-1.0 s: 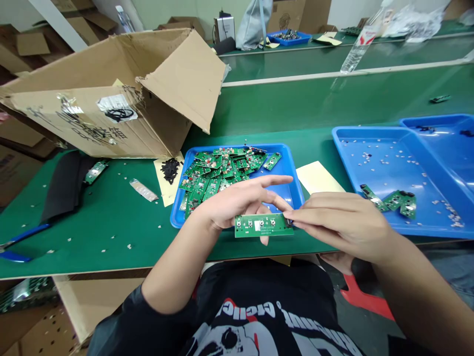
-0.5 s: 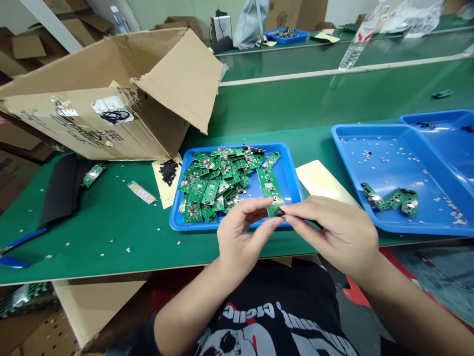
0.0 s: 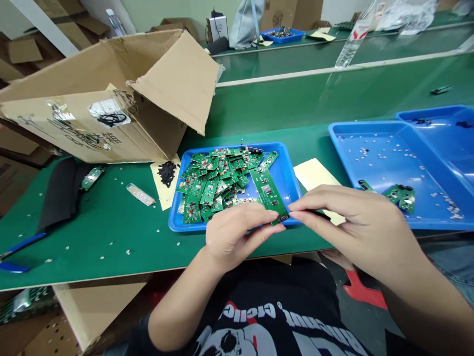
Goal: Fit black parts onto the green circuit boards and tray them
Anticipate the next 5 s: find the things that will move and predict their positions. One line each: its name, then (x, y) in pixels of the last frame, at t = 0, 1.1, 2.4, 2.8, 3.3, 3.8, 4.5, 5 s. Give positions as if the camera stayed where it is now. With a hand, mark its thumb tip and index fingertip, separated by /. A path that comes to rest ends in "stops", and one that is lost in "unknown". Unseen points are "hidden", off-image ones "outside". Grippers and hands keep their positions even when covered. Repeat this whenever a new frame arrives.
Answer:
green circuit board: (269, 195) (287, 225) (290, 233) (282, 209) (285, 206) (282, 203) (300, 231) (287, 220)
thin black foam strip: (315, 213) (288, 202) (307, 213) (288, 211) (295, 228) (294, 216) (332, 217) (325, 233)
left hand: (283, 229)/(282, 222) (287, 216)/(295, 186) (300, 239)/(293, 193) (301, 227)/(292, 195) (282, 203)/(288, 194) (282, 210)/(286, 202) (307, 251)/(282, 181) (282, 220)/(276, 172)
right hand: (297, 210)/(291, 217) (306, 208)/(291, 213) (298, 214)/(296, 227) (297, 216)/(297, 226) (297, 231)/(301, 240) (306, 217)/(304, 225) (308, 204)/(300, 216) (309, 214)/(300, 227)

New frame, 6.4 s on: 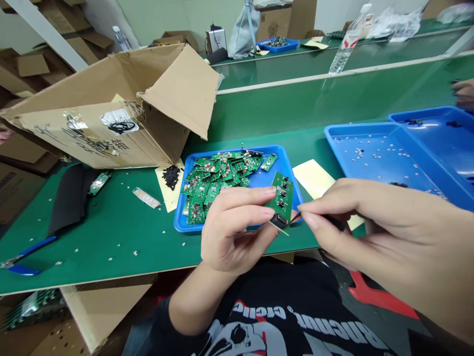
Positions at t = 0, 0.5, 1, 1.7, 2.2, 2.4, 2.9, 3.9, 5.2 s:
green circuit board: (281, 201) (294, 229) (279, 221) (298, 228) (294, 213) (296, 211) (293, 229) (272, 250) (275, 185)
thin black foam strip: (298, 217) (291, 207) (287, 197) (333, 225) (336, 216) (339, 215) (287, 197) (296, 236) (292, 215)
left hand: (280, 216)/(272, 215) (295, 233)/(295, 187) (272, 211)/(281, 173) (314, 248)/(290, 201) (328, 244)/(299, 204) (327, 245)/(302, 199) (280, 207)/(286, 182) (300, 253)/(324, 173) (303, 234)/(298, 204)
right hand: (312, 207)/(312, 231) (306, 200)/(300, 209) (303, 205)/(299, 222) (308, 214)/(310, 233) (311, 204)/(320, 230) (317, 195)/(318, 224) (302, 196)/(303, 214) (309, 227)/(295, 237) (307, 208)/(297, 217)

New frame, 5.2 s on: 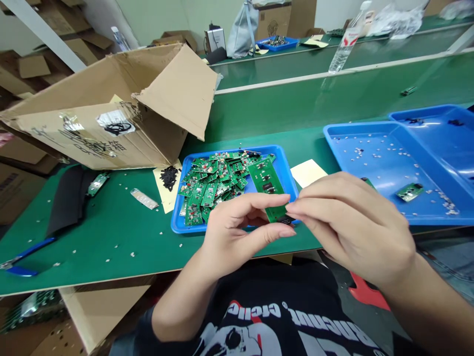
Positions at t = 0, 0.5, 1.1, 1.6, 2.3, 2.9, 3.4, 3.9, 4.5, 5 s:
green circuit board: (268, 188) (297, 193) (286, 206) (306, 220) (324, 219) (330, 228) (326, 222) (326, 220) (392, 188) (398, 191)
thin black foam strip: (286, 219) (287, 209) (288, 204) (295, 198) (306, 189) (306, 195) (307, 193) (308, 191) hidden hidden
left hand: (297, 238)/(291, 207) (308, 232)/(306, 195) (291, 212)/(309, 195) (291, 201)/(312, 196) (312, 191)/(319, 182) (316, 195)/(312, 184) (309, 195)/(313, 181) (312, 203)/(320, 183) (315, 207)/(309, 188) (293, 212)/(298, 203)
right hand: (301, 212)/(290, 220) (301, 206)/(294, 211) (305, 206)/(298, 214) (312, 191)/(311, 203) (331, 226)/(337, 177) (340, 236)/(341, 182) (333, 231)/(341, 180) (329, 225)/(335, 183) (392, 188)/(410, 175) (375, 185)/(381, 171)

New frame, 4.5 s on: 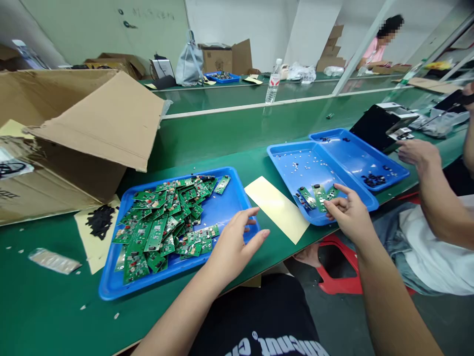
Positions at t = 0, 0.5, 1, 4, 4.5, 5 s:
green circuit board: (322, 198) (326, 200) hidden (310, 204) stops
yellow backing sheet with black strips: hidden hidden hidden (279, 292) (249, 285) (260, 288)
left hand: (267, 230)/(261, 210) (247, 241)/(252, 229) (158, 263)/(165, 253) (163, 319)/(228, 291) (223, 343)/(220, 292) (229, 326)/(228, 328)
right hand: (321, 198)/(331, 185) (310, 198)/(313, 185) (183, 294)/(170, 259) (323, 346)/(295, 338) (298, 283)/(282, 279) (235, 312)/(221, 315)

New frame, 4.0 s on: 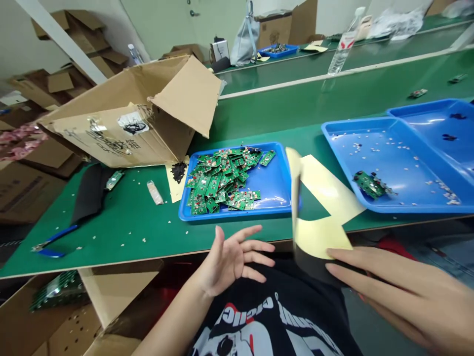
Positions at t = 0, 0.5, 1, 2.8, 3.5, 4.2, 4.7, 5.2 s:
green circuit board: (267, 158) (267, 158) (267, 158) (267, 158) (267, 158) hidden hidden (268, 185)
yellow backing sheet with black strips: (315, 237) (282, 236) (295, 236) (272, 230) (269, 223) (268, 210) stops
thin black foam strip: hidden hidden hidden hidden (379, 221) (313, 220) (310, 214) (295, 195)
left hand: (220, 226)/(264, 233) (257, 264)/(255, 236) (261, 258)/(260, 260) (265, 248)/(264, 229) (305, 246)/(299, 223) (281, 163)/(277, 157) (276, 159)/(272, 152) (271, 165)/(275, 165)
right hand: (353, 293)/(323, 278) (332, 253)/(315, 245) (268, 249)/(257, 247) unknown

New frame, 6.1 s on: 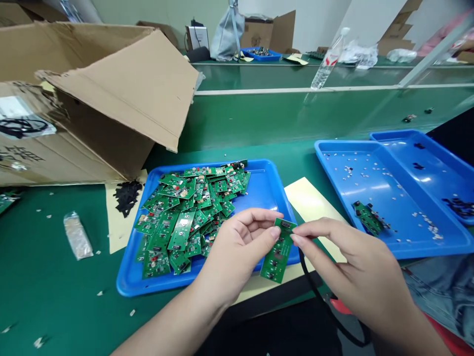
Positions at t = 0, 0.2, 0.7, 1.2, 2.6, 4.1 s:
green circuit board: (278, 251) (279, 250) (279, 250) (279, 250) (280, 209) (261, 210)
thin black foam strip: (326, 309) (320, 303) (319, 300) (325, 303) (303, 229) (333, 242)
left hand: (287, 233)/(282, 220) (285, 235)/(282, 222) (285, 231)/(279, 222) (288, 239)/(277, 230) (243, 191)/(253, 185) (269, 254)/(289, 255)
right hand: (300, 235)/(296, 242) (298, 234)/(293, 240) (292, 233)/(291, 242) (292, 232)/(289, 240) (309, 231)/(299, 234) (300, 232)/(288, 241)

